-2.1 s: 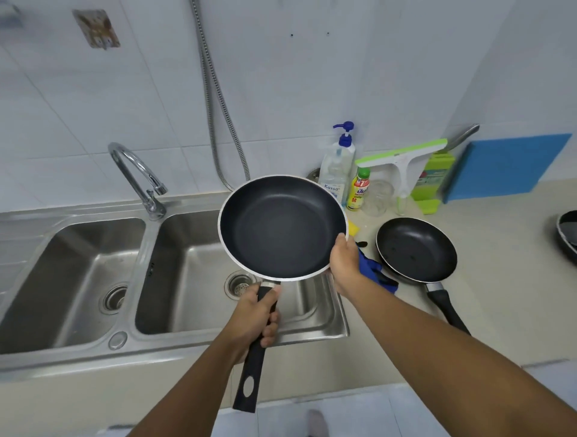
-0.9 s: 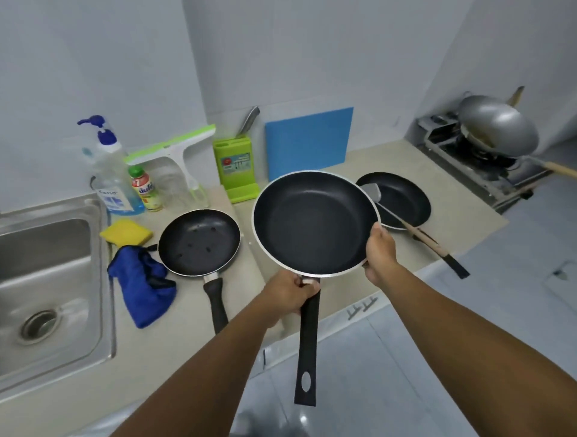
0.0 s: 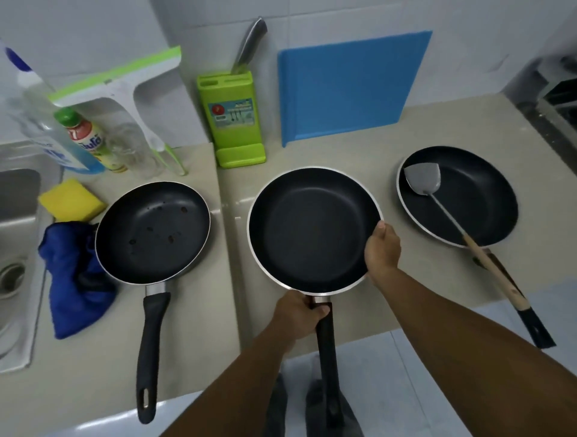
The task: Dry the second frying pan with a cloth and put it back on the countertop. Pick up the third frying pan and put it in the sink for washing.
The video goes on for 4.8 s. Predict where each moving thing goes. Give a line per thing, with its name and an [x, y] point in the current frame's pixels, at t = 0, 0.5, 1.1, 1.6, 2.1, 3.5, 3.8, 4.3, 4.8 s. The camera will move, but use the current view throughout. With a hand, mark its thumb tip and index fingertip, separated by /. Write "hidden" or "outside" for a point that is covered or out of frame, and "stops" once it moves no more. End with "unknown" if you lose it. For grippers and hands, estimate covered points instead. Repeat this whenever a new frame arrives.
small black frying pan: [153, 232] [153, 232] [153, 232] [153, 232] [153, 232] outside outside outside outside
left hand: [326, 309]/[321, 308] [328, 307]/[324, 308] [327, 305]/[323, 305] [267, 275]/[267, 289] [127, 276]/[122, 269] outside outside outside outside
right hand: [384, 225]/[373, 228] [373, 221]/[361, 228] [372, 222]/[363, 230] [350, 210]/[339, 198] [234, 233]/[227, 227] outside outside outside outside

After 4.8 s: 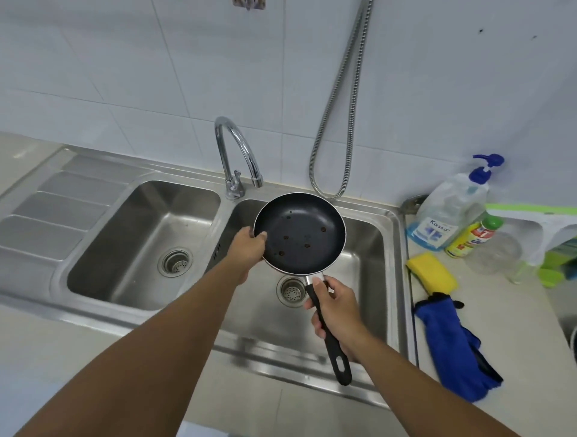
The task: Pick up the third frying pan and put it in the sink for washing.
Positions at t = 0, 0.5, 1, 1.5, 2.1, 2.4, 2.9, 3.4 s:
small black frying pan: [299, 233] [280, 232] [278, 224] [276, 218] [277, 220] [277, 220] [275, 221] [280, 228]
left hand: [262, 234]/[260, 231] [239, 198]/[235, 173] [232, 195]/[234, 175] [225, 199]/[228, 180] [227, 206]/[227, 176] [227, 209]/[228, 178] [260, 244]/[258, 270] [265, 256]/[275, 259]
right hand: [315, 279]/[309, 290] [294, 272]/[289, 276] [290, 263]/[286, 276] [286, 257]/[281, 269] [286, 258]/[281, 270] [286, 258]/[281, 270] [287, 264]/[278, 272] [313, 256]/[310, 264]

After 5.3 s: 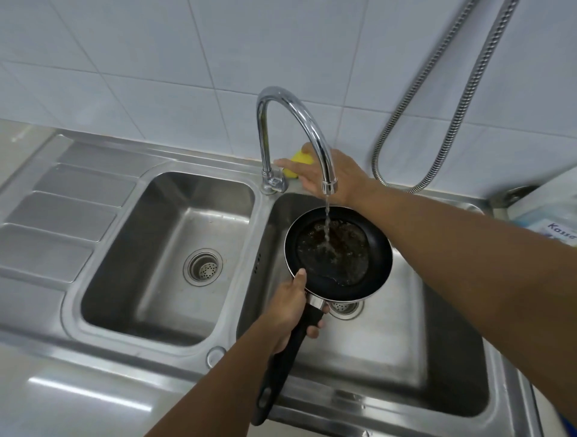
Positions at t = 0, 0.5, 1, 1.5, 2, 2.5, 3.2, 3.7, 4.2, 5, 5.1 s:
small black frying pan: [338, 253] [332, 249] [344, 236] [357, 249] [344, 230] [363, 222] [370, 227] [362, 241] [343, 236] [359, 238] [368, 244]
yellow sponge: [298, 164] [347, 209] [317, 249] [382, 257] [316, 247] [333, 233] [337, 207] [336, 265] [346, 272] [379, 245] [381, 221]
left hand: [303, 271]/[321, 291] [304, 281]/[323, 288] [340, 287]/[334, 271] [353, 310]/[343, 291] [334, 295]/[327, 294] [351, 278]/[335, 287] [357, 289]/[343, 293] [351, 303]/[341, 308] [333, 295]/[325, 301] [344, 296]/[336, 302] [352, 304]/[345, 308]
right hand: [306, 179]/[285, 164] [343, 221]/[342, 198] [306, 248]/[305, 238] [366, 249]/[377, 249] [309, 254]/[300, 235] [328, 242]/[317, 226] [330, 218]/[328, 204] [325, 263]/[327, 258] [344, 277]/[345, 275] [379, 251]/[375, 249] [381, 225]/[378, 222]

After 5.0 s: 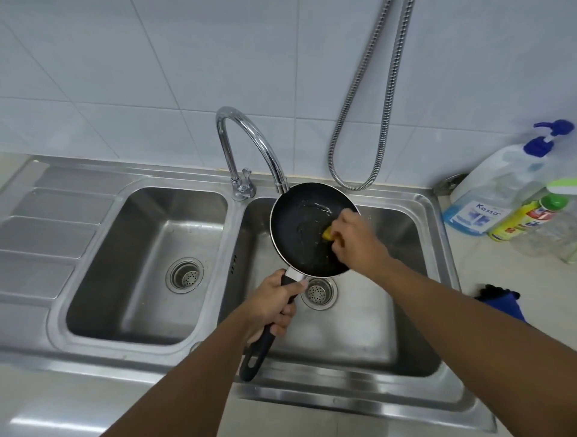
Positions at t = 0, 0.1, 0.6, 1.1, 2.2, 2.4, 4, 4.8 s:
small black frying pan: [316, 230] [323, 234] [305, 225] [322, 224] [341, 241] [337, 239] [291, 244] [301, 230]
yellow sponge: [330, 233] [331, 213] [305, 249] [329, 228] [405, 225] [449, 238] hidden [471, 252]
chrome faucet handle: [246, 178] [246, 178] [246, 178] [246, 178] [246, 178] [246, 178] [240, 186] [244, 190]
left hand: [306, 281]/[300, 288] [313, 287]/[308, 292] [298, 276]/[291, 283] [313, 275]/[304, 282] [331, 292]/[325, 298] [329, 290]/[322, 298] [283, 293]/[278, 304] [293, 279]/[288, 289]
right hand: [338, 241]/[334, 239] [338, 218]/[335, 216] [307, 263]/[301, 253] [316, 236]/[321, 223] [391, 224]/[394, 212] [432, 248]/[451, 235] [256, 186]/[244, 179] [272, 253]/[264, 229]

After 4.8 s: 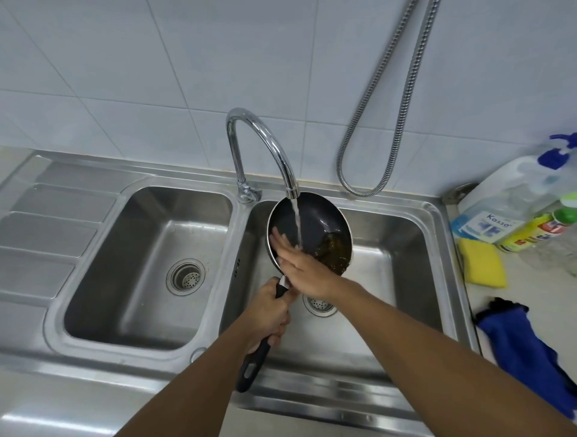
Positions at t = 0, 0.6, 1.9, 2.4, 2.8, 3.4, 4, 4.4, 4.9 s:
small black frying pan: [310, 236] [307, 226] [310, 230] [325, 238] [324, 231] [309, 223] [302, 227] [294, 228] [308, 247]
left hand: [300, 286]/[295, 296] [298, 274]/[296, 278] [299, 275]/[295, 286] [311, 285]/[303, 298] [316, 280]/[303, 295] [300, 272]/[296, 277] [290, 277]/[286, 282] [284, 276]/[278, 283] [298, 290]/[290, 304]
right hand: [279, 258]/[271, 234] [288, 246]/[295, 226] [285, 255]/[274, 241] [304, 238]/[298, 214] [308, 256]/[284, 245] [299, 253]/[299, 232] [307, 261]/[307, 246] [320, 260]/[311, 251] [296, 205]/[254, 178]

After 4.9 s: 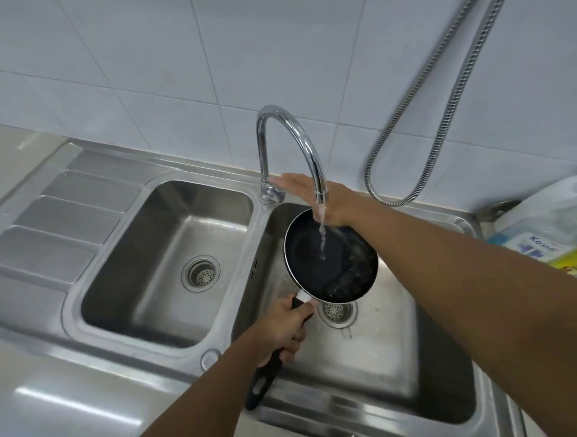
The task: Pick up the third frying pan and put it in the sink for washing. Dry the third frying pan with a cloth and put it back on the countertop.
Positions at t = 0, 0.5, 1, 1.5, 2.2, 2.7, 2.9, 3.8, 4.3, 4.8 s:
small black frying pan: [331, 255] [327, 257] [348, 262] [392, 274] [424, 267] [386, 260] [393, 262] [391, 244] [405, 260] [377, 225]
blue cloth with black trim: [564, 380] [564, 380] [564, 380] [564, 380] [506, 293] [394, 301] [435, 260] [359, 246] [383, 264] [420, 282]
left hand: [317, 300]/[308, 313] [312, 300]/[305, 312] [311, 305]/[311, 298] [348, 316]/[338, 306] [398, 317]/[383, 342] [360, 308]/[353, 326] [363, 308]/[357, 325] [366, 293]/[355, 308] [374, 307]/[363, 320] [358, 279]/[353, 294]
right hand: [320, 210]/[279, 179] [324, 205]/[296, 176] [408, 290]/[392, 265] [455, 348]/[443, 315] [494, 281]/[522, 248] [374, 305]/[364, 291] [411, 269]/[405, 252] [344, 256]/[350, 221] [375, 249]/[370, 230] [402, 248]/[390, 238]

